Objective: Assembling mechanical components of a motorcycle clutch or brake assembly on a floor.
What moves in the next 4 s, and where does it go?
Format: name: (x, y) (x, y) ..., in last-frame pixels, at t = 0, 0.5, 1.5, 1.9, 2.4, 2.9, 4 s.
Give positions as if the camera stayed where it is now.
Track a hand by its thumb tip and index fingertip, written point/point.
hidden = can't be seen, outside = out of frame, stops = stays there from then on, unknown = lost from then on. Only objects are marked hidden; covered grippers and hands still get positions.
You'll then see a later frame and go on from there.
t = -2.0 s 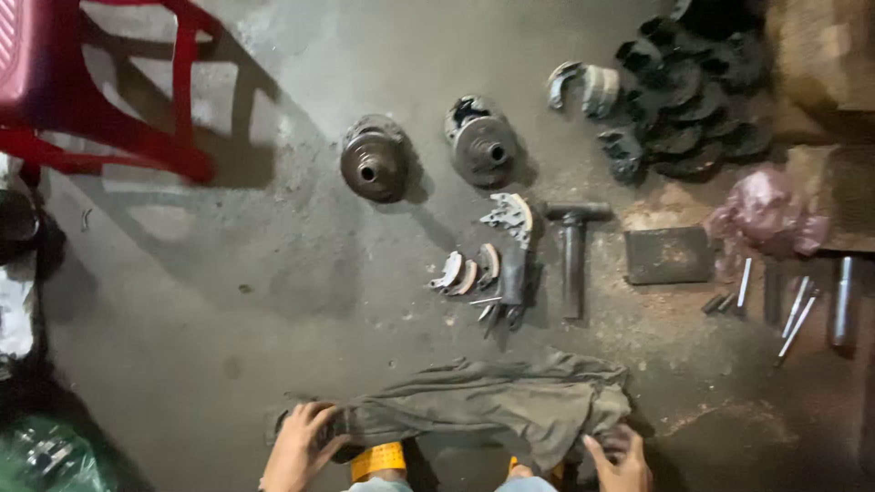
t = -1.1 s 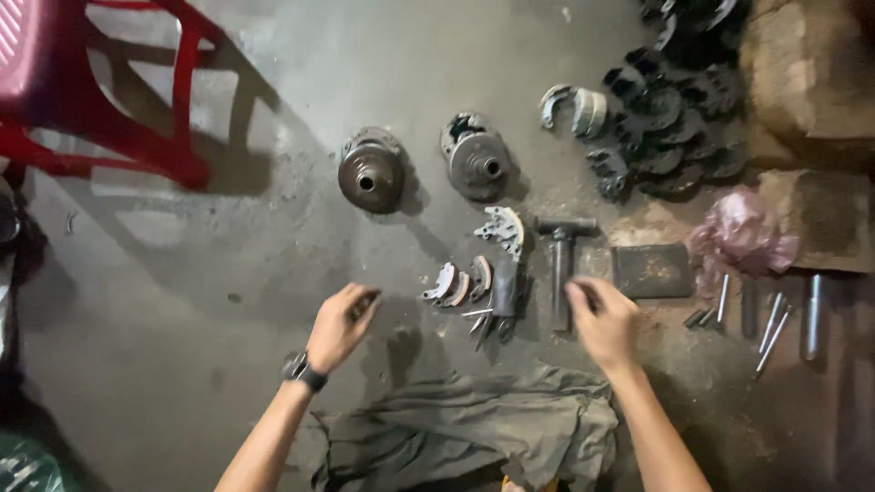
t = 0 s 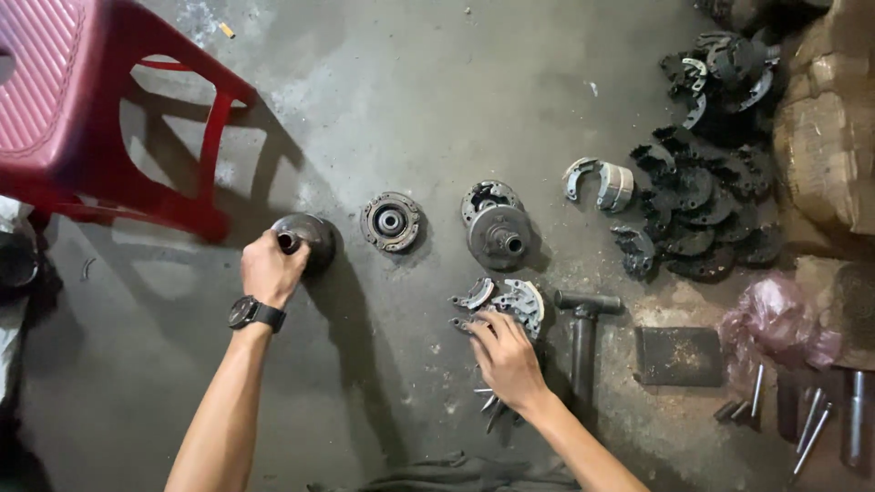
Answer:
shiny brownish clutch bell with shaft: (304, 245) (294, 246) (308, 244) (342, 235) (378, 212) stops
dull grey clutch bell with shaft: (500, 238) (496, 237) (501, 208) (537, 146) (545, 141) stops
round clutch plate with shoes and springs: (488, 198) (488, 198) (488, 198) (488, 198) (494, 200) (420, 349) (418, 346)
small curved clutch shoe: (472, 325) (488, 306) stops
stacked light grey clutch shoes: (522, 303) (522, 303) (522, 303) (522, 303) (522, 303) (522, 303) (557, 205)
screwdriver with thick black handle: (529, 367) (529, 367) (529, 367) (529, 367) (529, 367) (529, 367) (538, 237)
left hand: (306, 240)/(283, 238) (405, 254)/(371, 204) (309, 244)/(277, 226) (338, 228)/(317, 220) (374, 228)/(345, 188) (398, 360)/(393, 341) (414, 338)/(404, 308)
right hand: (475, 343)/(473, 324) (492, 266)/(522, 232) (509, 211)/(528, 198) (540, 142)/(554, 141) (469, 237)/(492, 184) (416, 364)/(399, 321) (511, 266)/(549, 247)

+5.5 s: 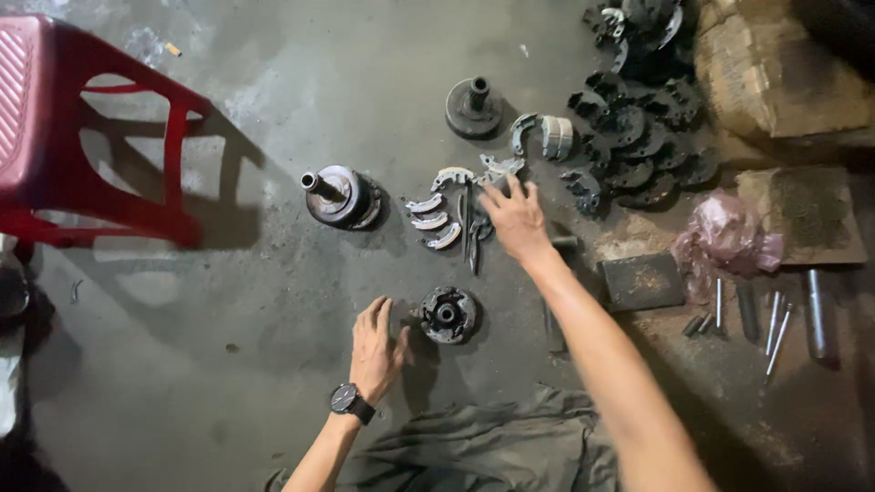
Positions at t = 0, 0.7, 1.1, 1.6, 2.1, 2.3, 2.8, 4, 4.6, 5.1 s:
screwdriver with thick black handle: (503, 191) (482, 325) (475, 320) (481, 317) (492, 301) (487, 303) (508, 308) (509, 318) stops
left hand: (406, 332)/(388, 301) (460, 348)/(431, 286) (458, 349)/(430, 289) (460, 340)/(431, 288) (439, 302)/(442, 295) (442, 300)/(446, 293) (443, 304)/(446, 295) (460, 347)/(433, 289) stops
right hand: (504, 211)/(485, 194) (476, 324)/(471, 302) (466, 317)/(456, 297) (466, 315)/(455, 295) (483, 309)/(465, 298) (469, 304)/(464, 295) (491, 301)/(493, 292) (490, 310)/(490, 303) (474, 314)/(468, 299) (473, 310)/(467, 295)

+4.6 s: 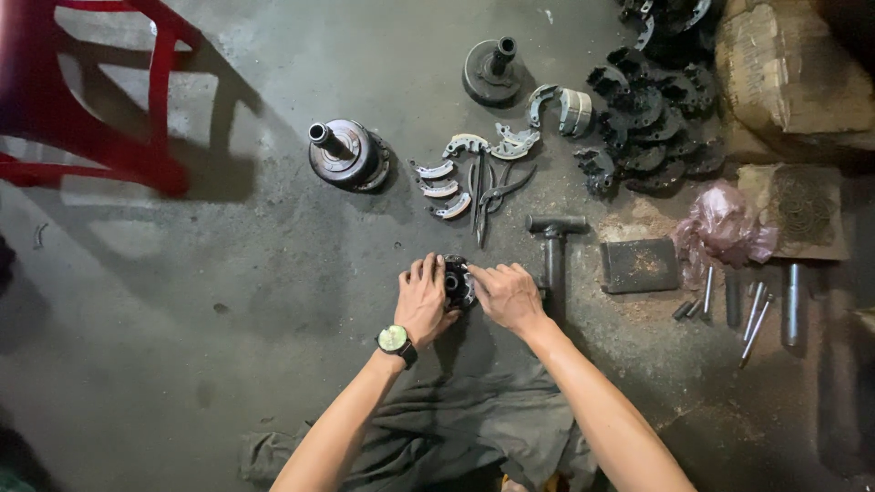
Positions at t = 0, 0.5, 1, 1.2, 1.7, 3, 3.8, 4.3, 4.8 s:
left hand: (453, 317)/(439, 258) (457, 316)/(439, 257) (453, 278)/(457, 267) (455, 267)/(458, 264) (451, 268)/(461, 257) (452, 270)/(460, 262) (450, 278)/(456, 269) (400, 260)/(403, 244) (448, 330)/(477, 266)
right hand: (476, 284)/(471, 268) (475, 280)/(469, 264) (493, 288)/(481, 279) (488, 281)/(477, 272) (482, 272)/(482, 262) (489, 285)/(472, 268) (497, 279)/(500, 277) (504, 279)/(502, 270) (498, 282)/(503, 277)

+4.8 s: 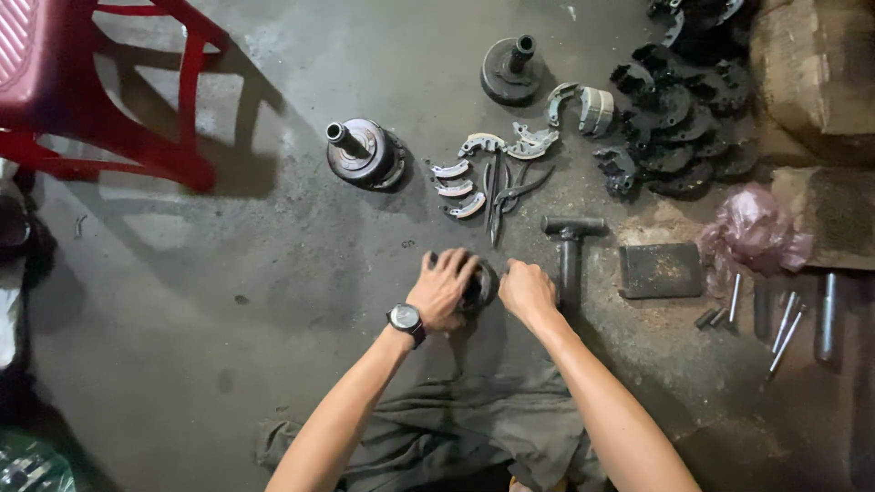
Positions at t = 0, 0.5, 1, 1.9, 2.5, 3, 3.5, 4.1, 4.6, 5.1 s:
screwdriver with thick black handle: (524, 284) (521, 291) (526, 291) (525, 288) (524, 287) (522, 282) (518, 274) (507, 273) (512, 278) (505, 311)
left hand: (452, 324)/(483, 260) (460, 312)/(448, 251) (461, 313)/(450, 254) (462, 311)/(451, 252) (462, 310)/(451, 252) (458, 266)/(462, 248) (458, 263)/(468, 259) stops
right hand: (504, 277)/(510, 272) (495, 281)/(493, 267) (483, 279)/(482, 268) (486, 277)/(483, 265) (486, 278)/(484, 264) (492, 284)/(479, 267) (494, 287)/(479, 265) (493, 278)/(480, 263) (490, 280)/(481, 268) (490, 266)/(486, 271)

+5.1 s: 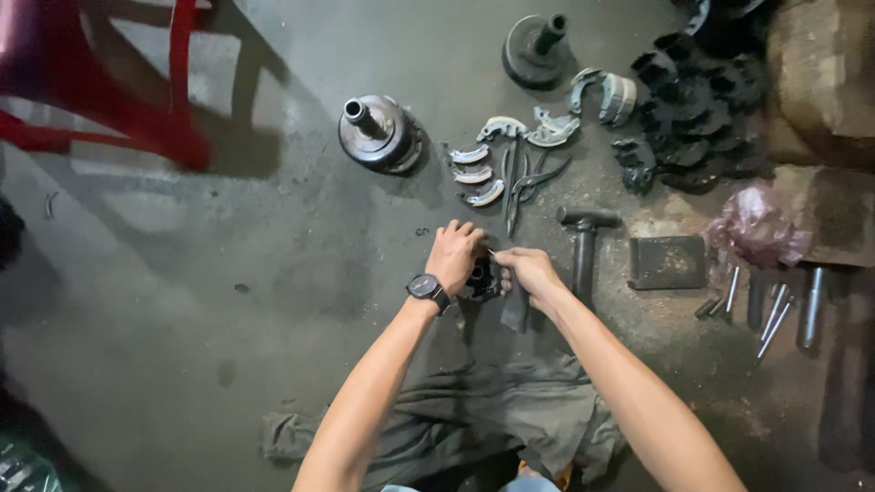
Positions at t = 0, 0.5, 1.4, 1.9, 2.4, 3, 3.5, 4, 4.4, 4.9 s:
round clutch plate with shoes and springs: (479, 273) (473, 272) (466, 265) (467, 272) (460, 263) (450, 261) (452, 261) stops
screwdriver with thick black handle: (515, 301) (529, 247) stops
metal hammer: (584, 251) (582, 240) (513, 278) (486, 285) (537, 266) (582, 259) stops
left hand: (475, 251)/(482, 244) (468, 262)/(478, 247) (477, 297)/(453, 232) (486, 303)/(455, 236) (471, 293)/(446, 230) (390, 266)/(387, 255) (416, 271)/(427, 262) (420, 268)/(429, 263) (419, 273)/(434, 260) (431, 275)/(430, 263)
right hand: (499, 256)/(494, 260) (564, 226)/(575, 218) (510, 306)/(518, 270) (488, 307)/(492, 269) (529, 288)/(545, 255) (499, 256)/(499, 244) (495, 273)/(493, 266) (487, 279)/(485, 270) (492, 275)/(492, 266) (539, 189)/(528, 169)

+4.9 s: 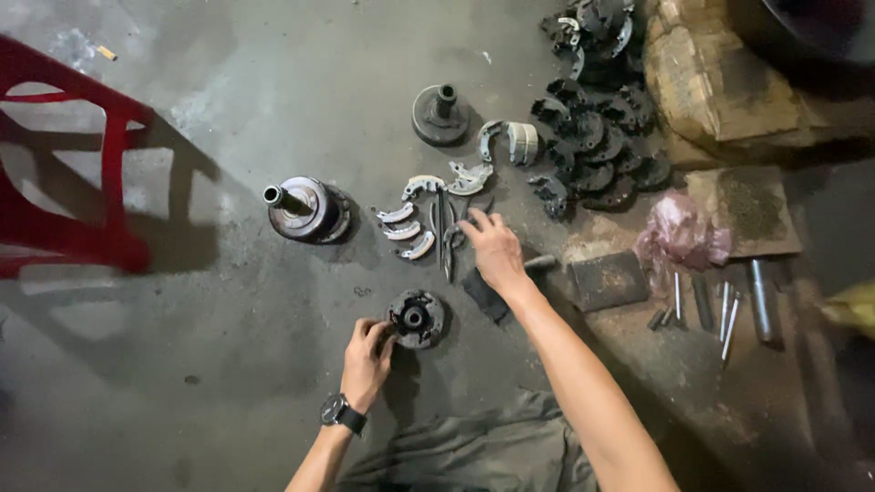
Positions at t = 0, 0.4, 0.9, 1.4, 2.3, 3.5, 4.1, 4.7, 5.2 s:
dark pliers with curved handles: (462, 224) (463, 232) (425, 323) (423, 328) (449, 340) (460, 325) (462, 327) (460, 330) (469, 333)
left hand: (392, 337)/(389, 325) (390, 329)/(387, 323) (394, 329)/(394, 330) (395, 329)/(396, 329) (390, 338)/(394, 332) (427, 342)/(414, 296) (428, 331)/(431, 319) (433, 342)/(390, 295) (430, 344)/(387, 296)
right hand: (482, 238)/(469, 221) (463, 247)/(465, 232) (433, 337)/(440, 343) (429, 343)/(434, 348) (440, 350)/(438, 346) (463, 337)/(469, 352) (463, 340)/(466, 345) (459, 343)/(470, 325) (462, 266)/(480, 265)

